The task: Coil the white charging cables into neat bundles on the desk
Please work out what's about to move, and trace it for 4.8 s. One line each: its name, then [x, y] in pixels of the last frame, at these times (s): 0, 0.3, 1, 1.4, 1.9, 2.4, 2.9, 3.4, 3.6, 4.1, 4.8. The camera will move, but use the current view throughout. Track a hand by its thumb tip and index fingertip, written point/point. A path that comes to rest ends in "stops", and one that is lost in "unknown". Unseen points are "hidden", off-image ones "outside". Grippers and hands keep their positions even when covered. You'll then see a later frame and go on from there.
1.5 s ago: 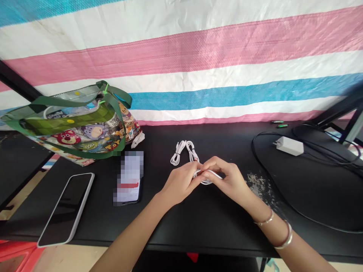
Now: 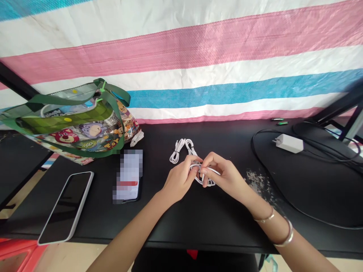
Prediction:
white charging cable: [204, 175] [204, 175] [199, 171] [197, 169] [199, 167] [201, 169] [201, 165] stops
left hand: [195, 166]/[201, 164] [195, 166]/[202, 167] [196, 168]/[199, 169] [191, 163]/[198, 164] [189, 162]/[197, 160] [194, 162]/[198, 162] [189, 159]/[196, 159] [191, 155]/[198, 160] [191, 155]/[198, 161] [191, 156]/[196, 161] [187, 156]/[192, 165]
right hand: [200, 168]/[204, 171] [200, 169]/[200, 167] [201, 164]/[201, 163] [196, 169]/[193, 166] [203, 166]/[197, 164] [207, 165]/[197, 164] [206, 161]/[201, 162] [205, 159]/[198, 159] [205, 158]/[197, 157] [195, 168]/[195, 158] [199, 164]/[197, 157]

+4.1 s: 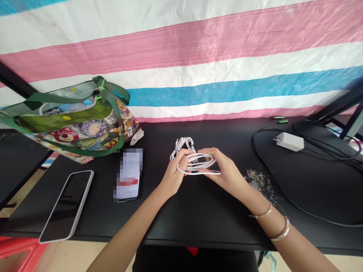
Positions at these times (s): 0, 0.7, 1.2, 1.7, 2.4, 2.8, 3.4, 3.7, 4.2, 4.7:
white charging cable: [199, 163] [198, 163] [203, 169] [203, 167] [203, 169] [202, 167] [201, 167] [202, 168] [199, 166] [200, 164]
left hand: [191, 154]/[196, 160] [188, 155]/[193, 163] [192, 162]/[199, 162] stops
right hand: [196, 167]/[195, 156] [199, 162]/[198, 155] [204, 160]/[203, 160] [206, 162]/[204, 159] [206, 155]/[203, 160] [204, 157]/[203, 160] [207, 170]/[204, 163] [210, 178]/[204, 162] [213, 179]/[207, 164] [217, 164]/[214, 162]

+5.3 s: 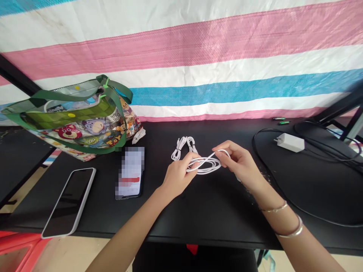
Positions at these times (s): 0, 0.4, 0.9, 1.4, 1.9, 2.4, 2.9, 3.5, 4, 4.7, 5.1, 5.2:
white charging cable: [204, 164] [205, 164] [204, 164] [204, 165] [204, 166] [204, 167] [205, 168] [205, 168] [205, 168] [206, 167] [199, 159] [196, 157]
left hand: [195, 164]/[201, 162] [194, 164]/[200, 162] [194, 164]/[200, 161] [195, 165]/[201, 162] [196, 166]/[201, 163] [196, 166]/[201, 164] [196, 167]/[201, 164] [197, 169]/[201, 167] [198, 168]/[202, 166] [197, 162]/[202, 164] [187, 155]/[193, 154] [184, 153]/[190, 153]
right hand: [213, 151]/[212, 153] [211, 151]/[212, 154] [212, 153]/[211, 155] [211, 154]/[209, 155] [210, 154]/[208, 156] [210, 155]/[207, 157] [209, 156]/[206, 158] [208, 157]/[205, 159] [208, 156]/[205, 159] [213, 151]/[211, 154] stops

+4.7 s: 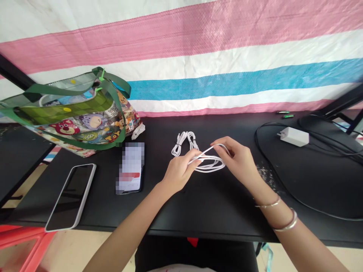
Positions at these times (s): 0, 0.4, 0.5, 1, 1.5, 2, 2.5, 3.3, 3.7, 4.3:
white charging cable: [207, 162] [200, 154] [197, 152] [186, 145] [188, 148] [198, 156] stops
left hand: [198, 157]/[203, 159] [187, 150]/[193, 149] [184, 148]/[190, 148] [172, 142]/[175, 142] [175, 142]/[178, 143] [186, 150]/[193, 152] [192, 152]/[200, 158] [190, 150]/[200, 157] [190, 150]/[200, 158] [193, 152]/[201, 159]
right hand: [214, 146]/[212, 149] [216, 146]/[212, 146] [214, 147]/[211, 146] [210, 151]/[199, 142] [195, 169]/[190, 168] [197, 163]/[197, 166] [200, 159]/[199, 164] [202, 155]/[202, 162] stops

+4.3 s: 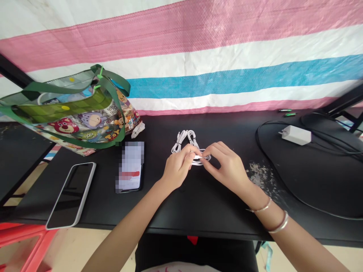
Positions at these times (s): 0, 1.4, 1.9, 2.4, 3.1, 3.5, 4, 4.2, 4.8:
right hand: [202, 154]/[203, 162] [201, 155]/[200, 160] [200, 156]/[200, 162] [200, 155]/[200, 162] [200, 156]/[200, 162] [199, 157]/[201, 166] [205, 152]/[202, 157] [207, 149]/[202, 150] [203, 150]/[199, 148]

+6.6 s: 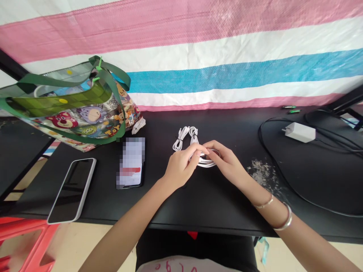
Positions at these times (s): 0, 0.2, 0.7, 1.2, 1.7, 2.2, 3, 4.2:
right hand: [203, 150]/[200, 152] [202, 149]/[199, 153] [203, 150]/[200, 153] [202, 151]/[199, 154] [202, 151]/[201, 158] [203, 151]/[203, 161] [201, 152]/[206, 163] [203, 155]/[209, 164]

